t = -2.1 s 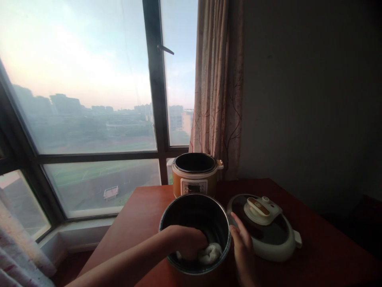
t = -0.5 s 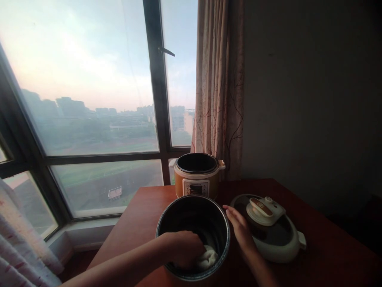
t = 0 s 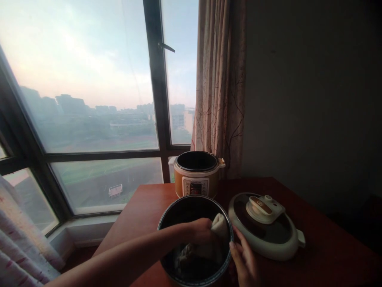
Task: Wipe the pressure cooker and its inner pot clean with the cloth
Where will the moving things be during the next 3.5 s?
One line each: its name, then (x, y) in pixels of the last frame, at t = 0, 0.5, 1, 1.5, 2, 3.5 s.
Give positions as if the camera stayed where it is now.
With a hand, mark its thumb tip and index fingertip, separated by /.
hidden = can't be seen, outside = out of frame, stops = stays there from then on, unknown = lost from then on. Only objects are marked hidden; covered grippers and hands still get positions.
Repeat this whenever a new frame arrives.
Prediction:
white patterned cloth: (215, 234) (209, 229) (205, 258) (207, 228) (207, 224) (218, 226)
left hand: (216, 244)/(215, 243) (217, 233)/(217, 234) (185, 266)/(188, 263) (206, 232)/(207, 233) (207, 227)/(208, 227) (209, 248)/(212, 245)
right hand: (232, 240)/(231, 226) (228, 233)/(225, 221) (228, 221)/(224, 214) (224, 216)/(219, 214) (220, 246)/(225, 231) (229, 214)/(228, 207)

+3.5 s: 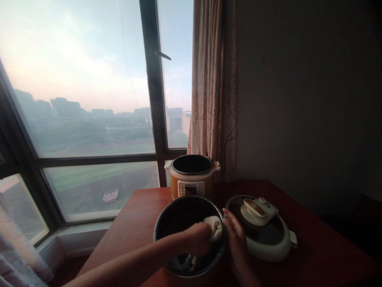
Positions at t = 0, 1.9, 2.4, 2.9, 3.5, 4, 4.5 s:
inner pot with dark lining: (190, 238) (198, 239) (198, 238) (197, 242) (193, 242) (193, 242) (197, 240)
white patterned cloth: (213, 230) hidden (214, 238) (194, 245) (208, 215) (249, 230) hidden
right hand: (224, 217)/(223, 210) (229, 222)/(227, 217) (230, 224)/(227, 216) (230, 220)/(230, 214) (228, 222)/(227, 210) (261, 219)/(244, 219) unknown

